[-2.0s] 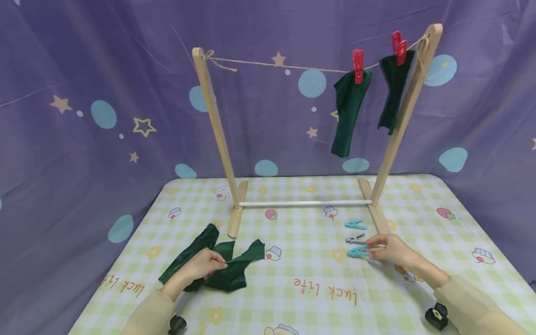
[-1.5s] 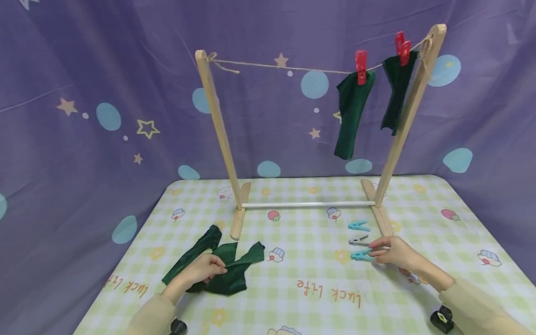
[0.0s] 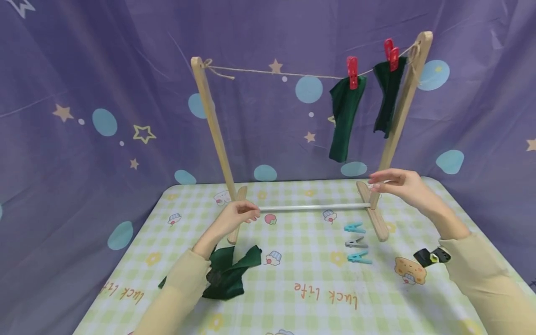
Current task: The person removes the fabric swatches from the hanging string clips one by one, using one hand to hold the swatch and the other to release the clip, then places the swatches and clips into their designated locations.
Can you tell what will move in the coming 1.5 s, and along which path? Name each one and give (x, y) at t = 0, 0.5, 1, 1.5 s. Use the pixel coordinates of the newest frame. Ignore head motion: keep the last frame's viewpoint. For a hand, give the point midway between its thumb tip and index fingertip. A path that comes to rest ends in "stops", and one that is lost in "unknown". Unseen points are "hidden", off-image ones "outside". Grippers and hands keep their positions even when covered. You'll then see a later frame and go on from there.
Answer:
left hand: (253, 210) (281, 182) (303, 157) (316, 147)
right hand: (366, 181) (369, 139) (368, 97) (364, 70)

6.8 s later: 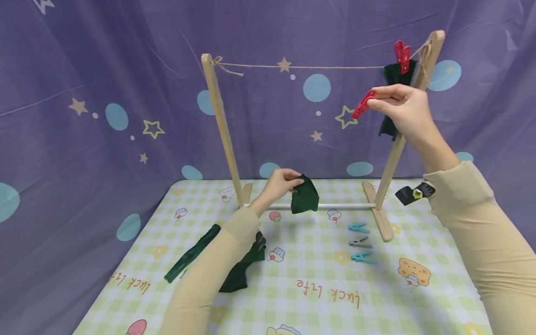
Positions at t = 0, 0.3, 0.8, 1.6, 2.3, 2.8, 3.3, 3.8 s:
dark green fabric swatch: (305, 195) (299, 198) (293, 205) (284, 225) (279, 246) (276, 258) stops
red clothespin: (363, 105) (361, 125) (358, 158) (358, 199) (360, 225) (361, 243) (361, 260) (363, 267)
left hand: (298, 179) (291, 184) (283, 190) (273, 211) (263, 241) (255, 262) (252, 273) (251, 276)
right hand: (362, 97) (360, 120) (357, 152) (360, 197) (362, 222) (363, 242) (363, 258) (366, 265)

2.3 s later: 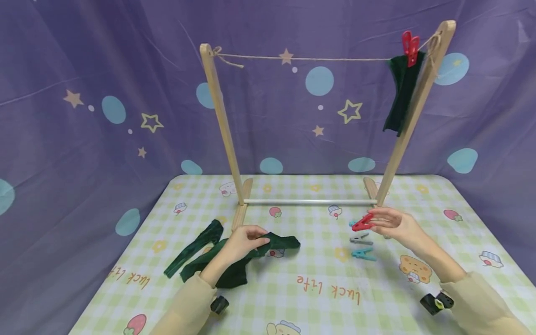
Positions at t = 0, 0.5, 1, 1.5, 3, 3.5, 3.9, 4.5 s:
dark green fabric swatch: (280, 243) (277, 255) (277, 258) (276, 259) (277, 264) stops
red clothespin: (363, 223) (363, 241) (363, 258) (365, 266) (369, 271) stops
left hand: (264, 238) (255, 259) (252, 270) (251, 273) (281, 226) (303, 196) (320, 171) (346, 141)
right hand: (364, 220) (365, 239) (365, 256) (367, 263) (392, 196) (406, 153) (419, 108) (434, 56)

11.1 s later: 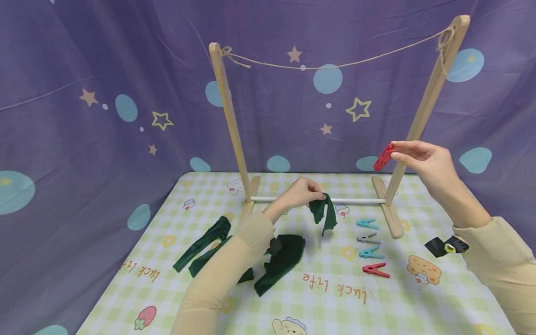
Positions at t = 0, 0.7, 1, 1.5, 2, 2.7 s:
dark green fabric swatch: (325, 211) (318, 229) (310, 238) (309, 255) (311, 268) hidden
red clothespin: (384, 157) (375, 198) (372, 212) (369, 238) (372, 265) hidden
left hand: (318, 199) (311, 215) (306, 227) (300, 249) (293, 270) unknown
right hand: (385, 149) (376, 195) (373, 208) (371, 235) (375, 262) unknown

